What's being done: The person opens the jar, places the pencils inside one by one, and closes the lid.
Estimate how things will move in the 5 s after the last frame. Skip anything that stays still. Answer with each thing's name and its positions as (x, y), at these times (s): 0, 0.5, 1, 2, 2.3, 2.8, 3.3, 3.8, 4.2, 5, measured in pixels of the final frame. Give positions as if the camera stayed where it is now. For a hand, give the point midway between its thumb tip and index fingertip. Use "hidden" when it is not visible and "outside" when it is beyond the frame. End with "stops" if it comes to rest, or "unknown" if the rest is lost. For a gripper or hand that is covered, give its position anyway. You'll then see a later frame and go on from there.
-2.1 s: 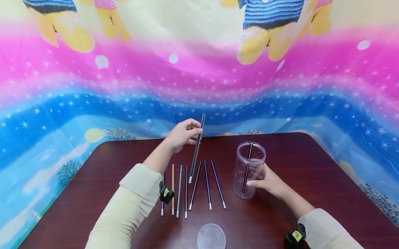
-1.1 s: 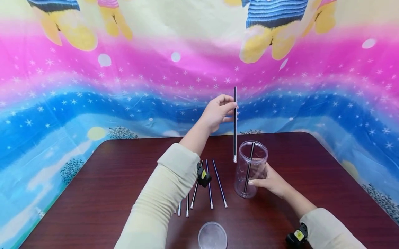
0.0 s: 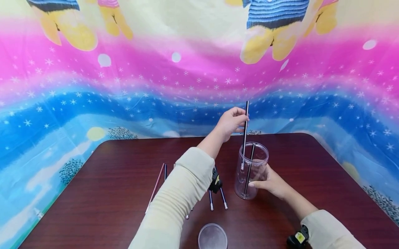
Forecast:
black striped pencil: (245, 136) (249, 147) (253, 152) (250, 165) stops
left hand: (251, 116) (255, 128) (262, 134) (258, 132) (248, 132) (222, 137) (202, 145) (182, 156) (166, 163) (160, 176)

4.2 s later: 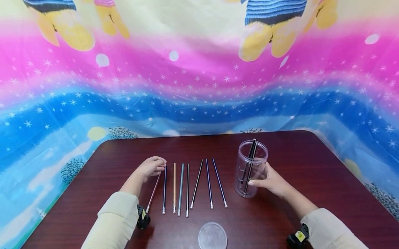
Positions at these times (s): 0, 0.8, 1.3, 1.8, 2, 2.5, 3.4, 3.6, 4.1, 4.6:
pink striped pencil: (155, 187) (155, 187) (157, 186) (154, 185) (152, 185) (159, 175) (187, 146) (193, 141) (216, 130) (233, 120)
left hand: (166, 162) (160, 175) (161, 177) (159, 177) (158, 175) (163, 160) (191, 131) (197, 124) (218, 112) (233, 103)

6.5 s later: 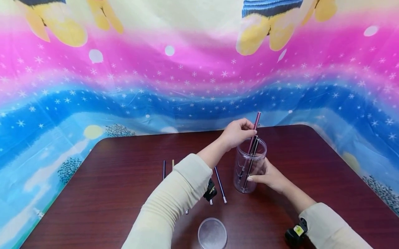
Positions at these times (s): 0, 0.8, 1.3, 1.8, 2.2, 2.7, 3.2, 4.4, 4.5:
pink striped pencil: (251, 147) (248, 159) (249, 160) (251, 162) (251, 163) (250, 163) (250, 163) hidden hidden
left hand: (258, 132) (261, 134) (262, 138) (265, 139) (264, 141) (257, 136) (226, 137) (168, 164) (166, 167)

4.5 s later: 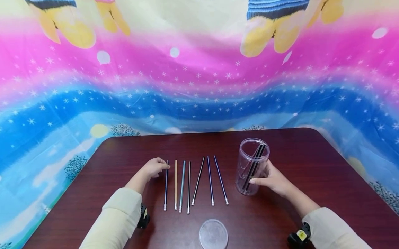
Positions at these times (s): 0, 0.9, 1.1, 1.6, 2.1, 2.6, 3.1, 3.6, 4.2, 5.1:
blue striped pencil: (166, 185) (166, 185) (163, 185) (159, 185) (164, 164) (187, 144) (215, 128) (237, 115) (249, 120) (253, 145)
left hand: (169, 166) (168, 176) (166, 175) (162, 171) (168, 149) (192, 128) (219, 109) (239, 96) (253, 106) (261, 131)

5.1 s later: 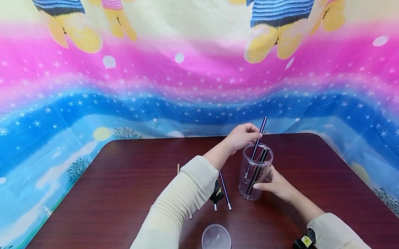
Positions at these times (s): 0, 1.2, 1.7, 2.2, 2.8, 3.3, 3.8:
blue striped pencil: (256, 149) (250, 167) stops
left hand: (264, 136) (272, 137) (265, 135) (245, 137) (211, 149) (193, 160) (179, 171)

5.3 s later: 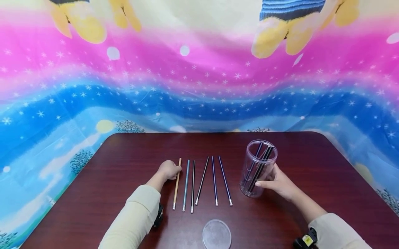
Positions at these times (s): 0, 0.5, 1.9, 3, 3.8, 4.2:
yellow pencil: (177, 183) (175, 175) (221, 131) (254, 118) (265, 133) (268, 140)
left hand: (180, 172) (179, 161) (224, 111) (257, 100) (272, 118) (277, 127)

